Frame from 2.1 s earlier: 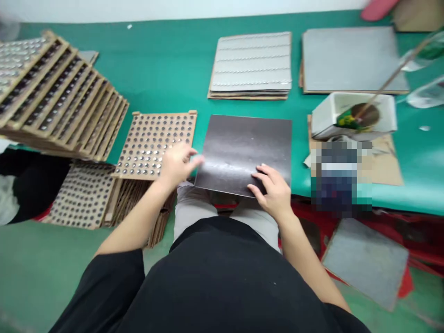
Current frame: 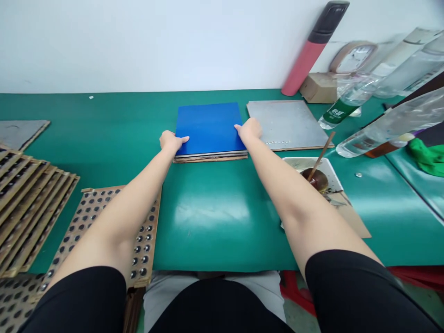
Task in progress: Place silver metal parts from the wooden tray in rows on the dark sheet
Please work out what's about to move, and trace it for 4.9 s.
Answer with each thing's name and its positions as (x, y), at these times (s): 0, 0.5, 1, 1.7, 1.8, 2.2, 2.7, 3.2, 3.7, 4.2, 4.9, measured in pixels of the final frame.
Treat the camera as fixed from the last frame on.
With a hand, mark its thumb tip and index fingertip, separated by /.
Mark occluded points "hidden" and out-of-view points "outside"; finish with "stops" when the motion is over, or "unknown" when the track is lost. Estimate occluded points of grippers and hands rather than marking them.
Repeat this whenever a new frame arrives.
dark sheet with blue back: (210, 129) (208, 119) (215, 212) hidden hidden hidden hidden hidden hidden hidden hidden
gray sheet with cardboard backing: (211, 154) (211, 149) (216, 198) (221, 215) (221, 215) (220, 211) (220, 211) (220, 213) (216, 220) (215, 219) (273, 261)
left hand: (189, 140)/(176, 136) (178, 123)/(171, 130) (162, 183)/(164, 179) (175, 204)/(187, 198) (182, 203)/(187, 197) (212, 209)/(197, 187) (216, 235)/(201, 208) (187, 244)/(175, 224) (178, 237)/(171, 224) (172, 263)/(165, 237) outside
right hand: (235, 125)/(244, 123) (239, 116)/(240, 116) (262, 179)/(261, 181) (237, 203)/(238, 191) (224, 197)/(237, 179) (214, 191)/(230, 171) (218, 221)/(232, 195) (243, 222)/(256, 206) (250, 218)/(255, 209) (265, 225)/(275, 202) outside/(210, 271)

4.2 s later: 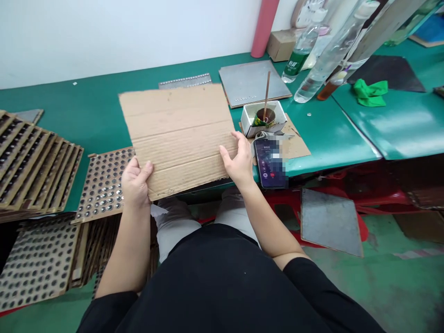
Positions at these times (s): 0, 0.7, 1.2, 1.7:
gray sheet with cardboard backing: (183, 140) (207, 137) (205, 142) (219, 141)
left hand: (155, 160)/(151, 155) (189, 193)/(201, 176) (206, 184)/(208, 180) (222, 184)/(217, 188)
right hand: (222, 147)/(231, 133) (190, 178)/(181, 166) (192, 185)/(192, 182) (204, 186)/(203, 190)

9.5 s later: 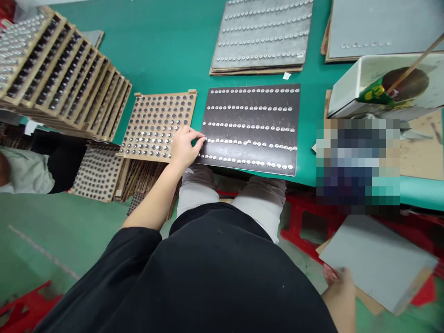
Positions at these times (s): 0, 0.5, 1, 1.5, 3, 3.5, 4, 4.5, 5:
black smartphone: (355, 168) (355, 168) (355, 168) (355, 168) (409, 174) outside outside stops
thin wooden-handled brush: (416, 64) (416, 64) (416, 64) (416, 64) (416, 64) (416, 64) (416, 64) (416, 64) outside
left hand: (202, 138)/(205, 140) (205, 156)/(206, 155) (207, 156)/(205, 156) (203, 156)/(203, 157) (231, 164)/(233, 164) (241, 175)/(245, 177) (242, 196)/(245, 198) (205, 174)/(203, 168) (204, 173)/(202, 171)

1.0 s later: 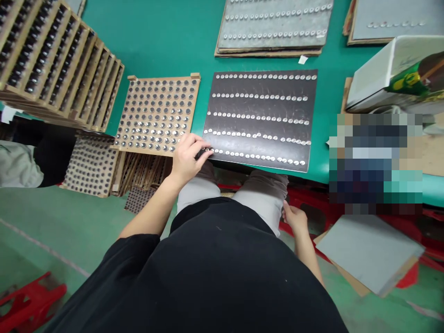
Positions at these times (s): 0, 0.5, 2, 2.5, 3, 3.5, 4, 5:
black smartphone: (369, 164) (369, 164) (399, 171) outside (437, 177) stops
left hand: (212, 150)/(210, 149) (208, 149)/(207, 151) (240, 159)/(243, 159) (251, 171)/(256, 173) (250, 193)/(253, 195) (206, 168)/(204, 161) stops

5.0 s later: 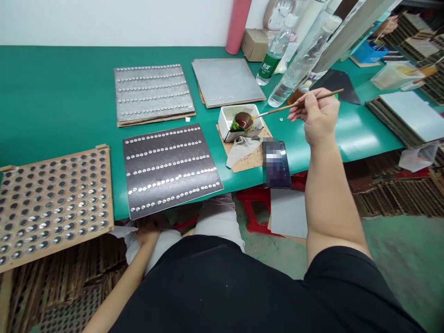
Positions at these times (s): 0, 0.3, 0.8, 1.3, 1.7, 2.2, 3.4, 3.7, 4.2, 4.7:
thin wooden-handled brush: (294, 105) (296, 105) (292, 109) (291, 115) (300, 111) (290, 114) (145, 165) (146, 165) (174, 159) (209, 155)
right hand: (301, 89)/(298, 103) (303, 91)/(300, 104) (298, 101)/(299, 106) (296, 107)/(298, 112) (304, 105)/(303, 110) (307, 99)/(295, 112) (142, 157)/(151, 161) (143, 156)/(151, 161) (173, 149)/(180, 156) (210, 145)/(213, 152)

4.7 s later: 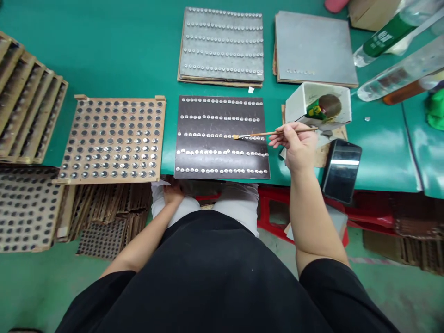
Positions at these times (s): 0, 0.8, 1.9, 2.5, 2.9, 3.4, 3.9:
thin wooden-handled brush: (275, 133) (313, 141) (219, 147) (255, 153) (278, 155) (304, 160) (322, 165)
right hand: (285, 121)/(277, 132) (331, 132)/(319, 141) (223, 139)/(221, 146) (265, 146)/(258, 152) (291, 149)/(281, 154) (318, 155)/(309, 160) (339, 160)/(327, 165)

